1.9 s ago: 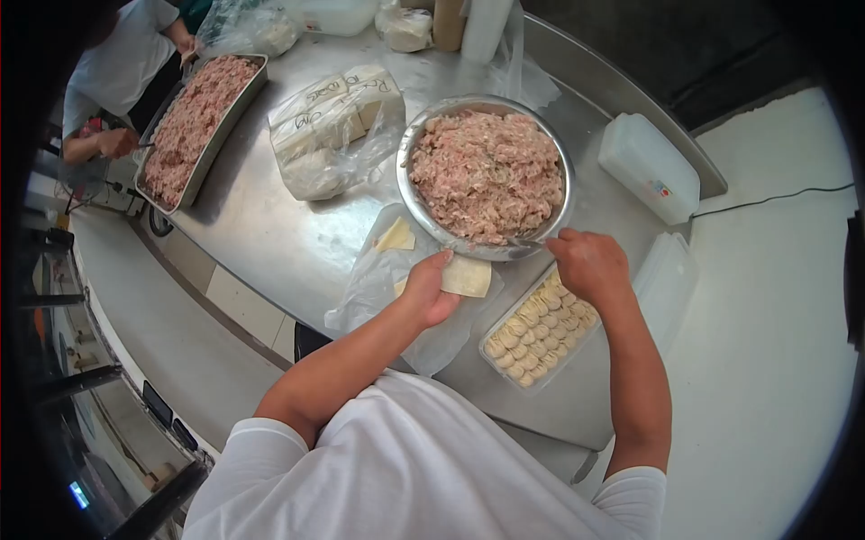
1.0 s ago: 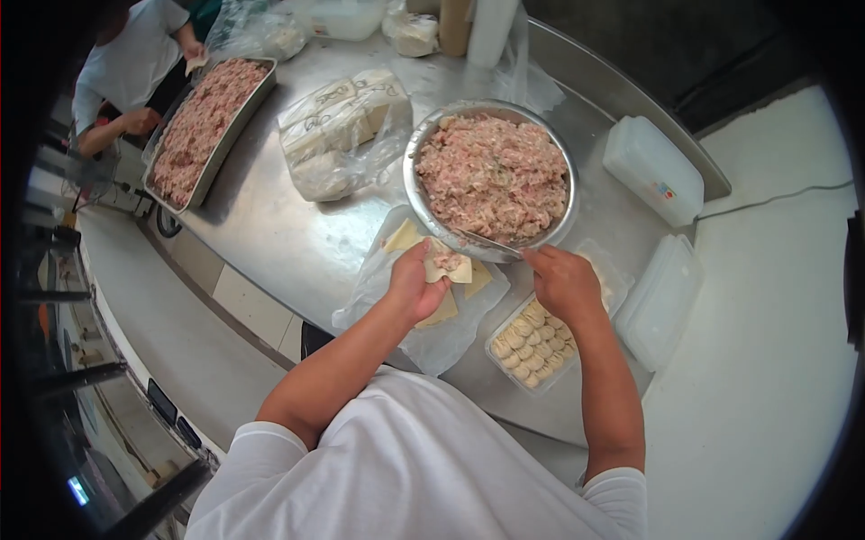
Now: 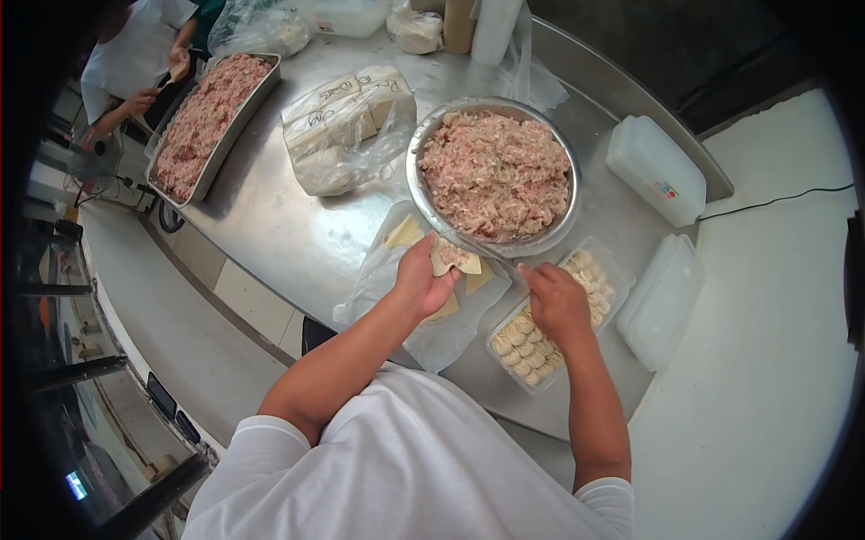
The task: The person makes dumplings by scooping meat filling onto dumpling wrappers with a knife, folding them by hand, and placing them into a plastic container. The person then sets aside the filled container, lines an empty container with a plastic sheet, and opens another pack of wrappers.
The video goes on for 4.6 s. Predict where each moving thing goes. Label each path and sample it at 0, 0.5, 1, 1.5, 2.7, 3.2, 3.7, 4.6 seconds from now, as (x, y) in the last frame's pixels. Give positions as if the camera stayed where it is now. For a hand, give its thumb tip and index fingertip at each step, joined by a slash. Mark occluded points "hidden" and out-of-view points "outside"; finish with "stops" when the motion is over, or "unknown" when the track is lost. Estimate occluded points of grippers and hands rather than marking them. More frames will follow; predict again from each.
metal knife: (497, 256) (513, 248) (517, 245) (476, 285) (487, 300) (530, 314) (574, 335) (597, 355)
dumpling wrapper: (454, 258) (443, 255) (449, 264) (442, 268) (447, 265) (450, 271) (532, 324) (589, 279)
left hand: (430, 231)/(448, 225) (420, 233)/(436, 228) (427, 238)/(444, 235) (421, 242)/(442, 240) (465, 288)/(457, 256) (464, 277)/(459, 259) (543, 325)/(546, 312) (578, 278)/(592, 272)
right hand: (536, 281)/(522, 267) (548, 267)/(535, 254) (554, 267)/(546, 258) (518, 301)/(505, 292) (522, 333)/(518, 316) (555, 344)/(554, 329) (536, 331)/(527, 321) (564, 359)/(569, 356)

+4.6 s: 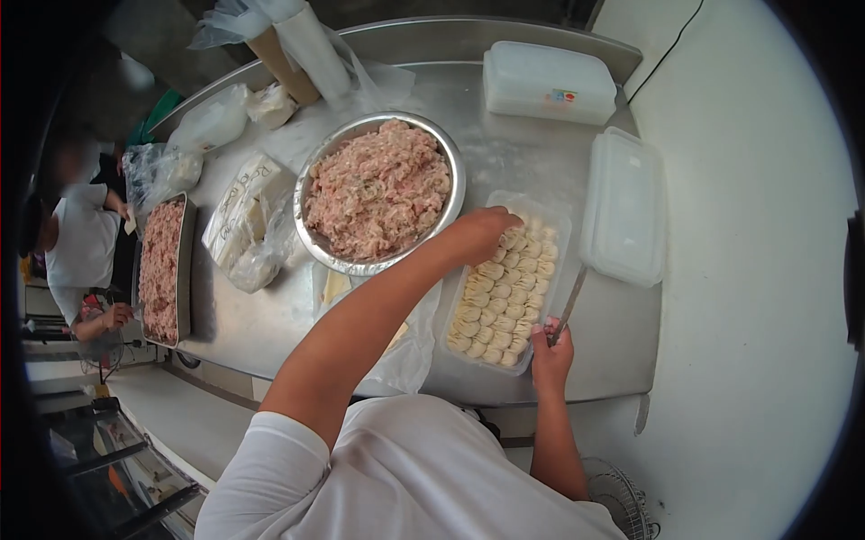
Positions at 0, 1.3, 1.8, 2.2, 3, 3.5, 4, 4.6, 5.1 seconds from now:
metal knife: (570, 302) (556, 299) (451, 207) (419, 236) (412, 266) (390, 289) (411, 244) (362, 293) (385, 303)
dumpling wrapper: (397, 333) (397, 333) (382, 319) (381, 319) (324, 296) (333, 287) (312, 281) (324, 284) (347, 294)
left hand: (499, 240)/(512, 225) (520, 272)/(533, 243) (388, 340)/(386, 326) (384, 335)/(383, 328) (298, 288)/(314, 273) (312, 278)/(328, 262) (287, 274)/(302, 258) (343, 288)/(334, 260) (356, 295)/(345, 275)
right hand: (535, 324)/(543, 318) (547, 318)/(549, 310) (490, 217)/(486, 213) (441, 229)/(443, 235) (440, 275)/(426, 260) (434, 301)/(416, 288) (441, 253)/(425, 238) (414, 306)/(393, 293) (444, 316)/(425, 303)

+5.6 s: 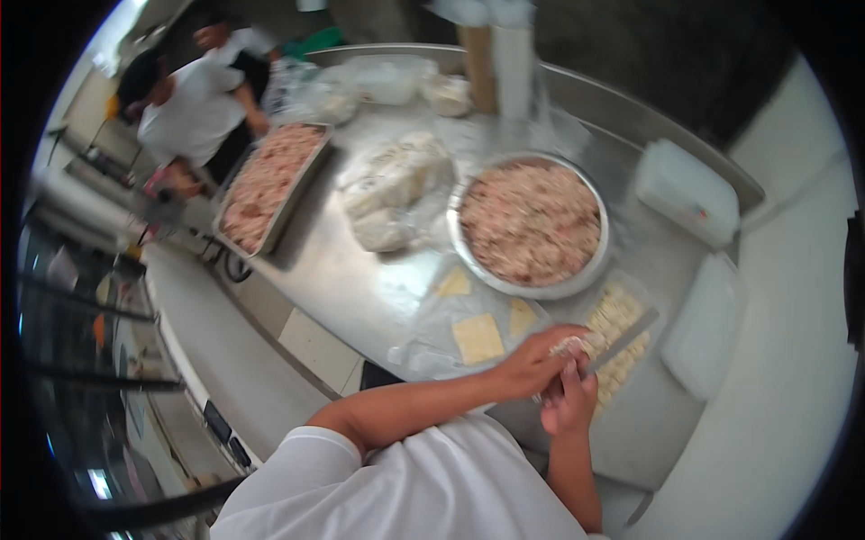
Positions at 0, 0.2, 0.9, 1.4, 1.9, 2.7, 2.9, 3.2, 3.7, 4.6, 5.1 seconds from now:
metal knife: (619, 343) (644, 366) (646, 384) (644, 382) (623, 308) (560, 277) (577, 274) (582, 284) (568, 291) (522, 299) (519, 292)
dumpling wrapper: (570, 348) (581, 380) (648, 320) (649, 319) hidden hidden hidden hidden hidden hidden hidden
dumpling wrapper: (477, 339) (477, 339) (477, 339) (477, 339) (477, 339) (486, 331) (468, 318) (446, 305) (470, 307) (490, 288) (472, 278)
left hand: (576, 342)/(585, 333) (584, 378)/(606, 362) (649, 325)/(654, 315) (641, 322)/(652, 314) (515, 353)/(526, 336) (482, 351)/(488, 344) (475, 323)/(474, 314) (444, 306)/(444, 302) (454, 290)/(466, 282) (471, 271)/(494, 265) (455, 258)/(475, 252)
right hand: (567, 357)/(560, 348) (603, 369)/(598, 361) (617, 390)/(621, 388) (621, 387)/(620, 383) (631, 336)/(630, 317) (582, 286)/(576, 274) (587, 293)/(587, 281) (595, 304)/(598, 295) (595, 306)/(591, 294) (558, 321)/(553, 307) (555, 322)/(546, 305)

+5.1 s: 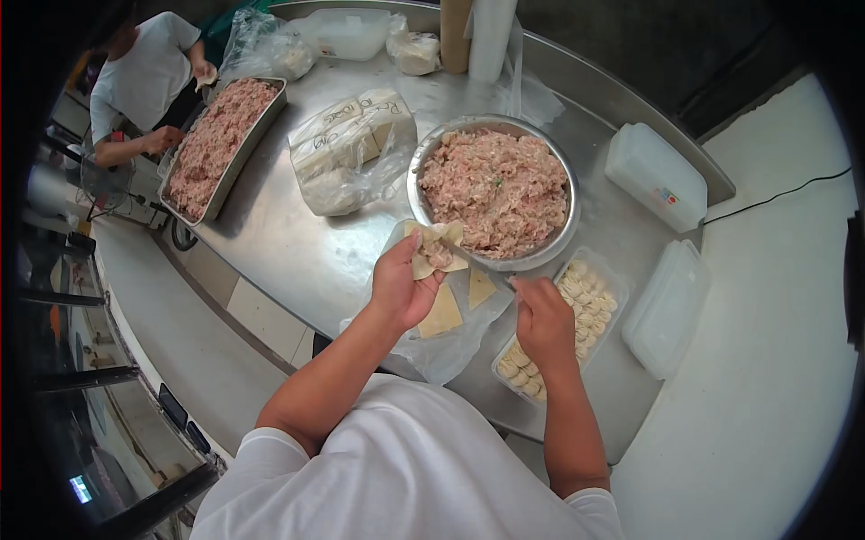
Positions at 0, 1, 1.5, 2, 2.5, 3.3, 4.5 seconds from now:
metal knife: (484, 266) (503, 236) (471, 263) (477, 259) (516, 319) (632, 348) (610, 288)
dumpling wrapper: (435, 250) (412, 237) (417, 241) (427, 237) (455, 293) (570, 350) hidden
left hand: (416, 226)/(438, 220) (381, 218)/(402, 212) (396, 222)/(418, 215) (396, 214)/(428, 204) (472, 303)/(471, 283) (586, 347)/(602, 340) (478, 320)/(488, 305)
right hand: (522, 299)/(514, 281) (537, 253)/(527, 242) (517, 294)/(507, 276) (522, 293)/(514, 270) (557, 349)/(551, 335) (598, 351)/(596, 343) (619, 329)/(620, 309)

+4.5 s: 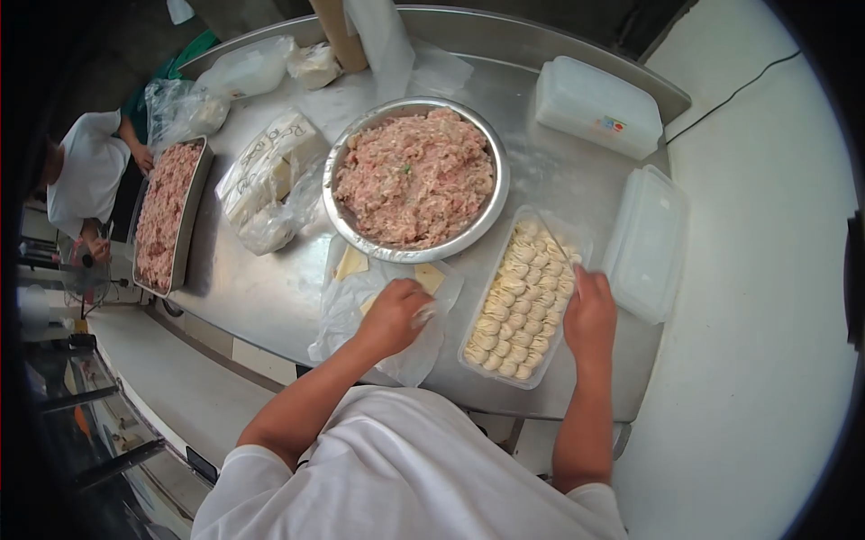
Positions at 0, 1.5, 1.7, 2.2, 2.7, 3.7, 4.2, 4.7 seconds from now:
metal knife: (560, 244) (421, 264) (401, 262) (392, 237) (377, 263) (501, 307) (605, 293) (592, 311)
dumpling wrapper: (369, 306) (352, 251) (348, 250) (332, 245) (334, 247) (441, 290) (550, 314) (557, 242)
left hand: (427, 314)/(431, 297) (337, 238)/(361, 223) (335, 239)/(356, 225) (314, 233)/(336, 221) (318, 240)/(339, 228) (469, 282)/(473, 273) (550, 319)/(569, 302) (547, 248)/(563, 233)
right hand: (581, 287)/(577, 264) (468, 284)/(455, 266) (457, 281)/(442, 264) (440, 245)/(424, 233) (428, 275)/(409, 259) (478, 328)/(481, 322) (558, 302)/(549, 293) (569, 322)/(569, 319)

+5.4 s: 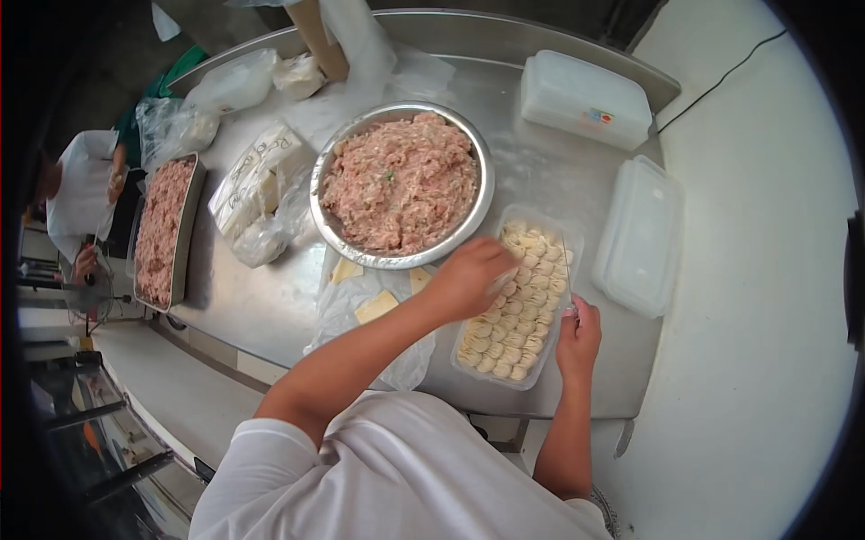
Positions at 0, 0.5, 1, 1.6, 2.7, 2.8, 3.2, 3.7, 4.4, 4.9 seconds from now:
metal knife: (568, 277) (483, 168) (446, 247) (386, 291) (447, 325) (467, 313) (552, 293) (594, 291) (562, 258) (486, 178)
dumpling wrapper: (377, 308) (390, 311) (388, 314) (353, 287) (387, 313) (393, 303) (488, 310) (522, 239) hidden hidden
left hand: (502, 281)/(517, 260) (397, 331)/(398, 319) (392, 330)/(395, 321) (324, 275)/(350, 261) (402, 317)/(397, 301) (415, 310)/(409, 299) (507, 309)/(511, 293) (516, 240)/(527, 230) (494, 276)/(511, 254) (399, 330)/(398, 319)
right hand: (570, 306)/(572, 293) (510, 185)/(508, 184) (481, 245)/(480, 245) (436, 308)/(424, 294) (493, 344)/(485, 330) (498, 336)/(497, 325) (505, 314)/(502, 306) (555, 308)/(560, 300) (566, 298)/(565, 279) (517, 203)/(501, 184)

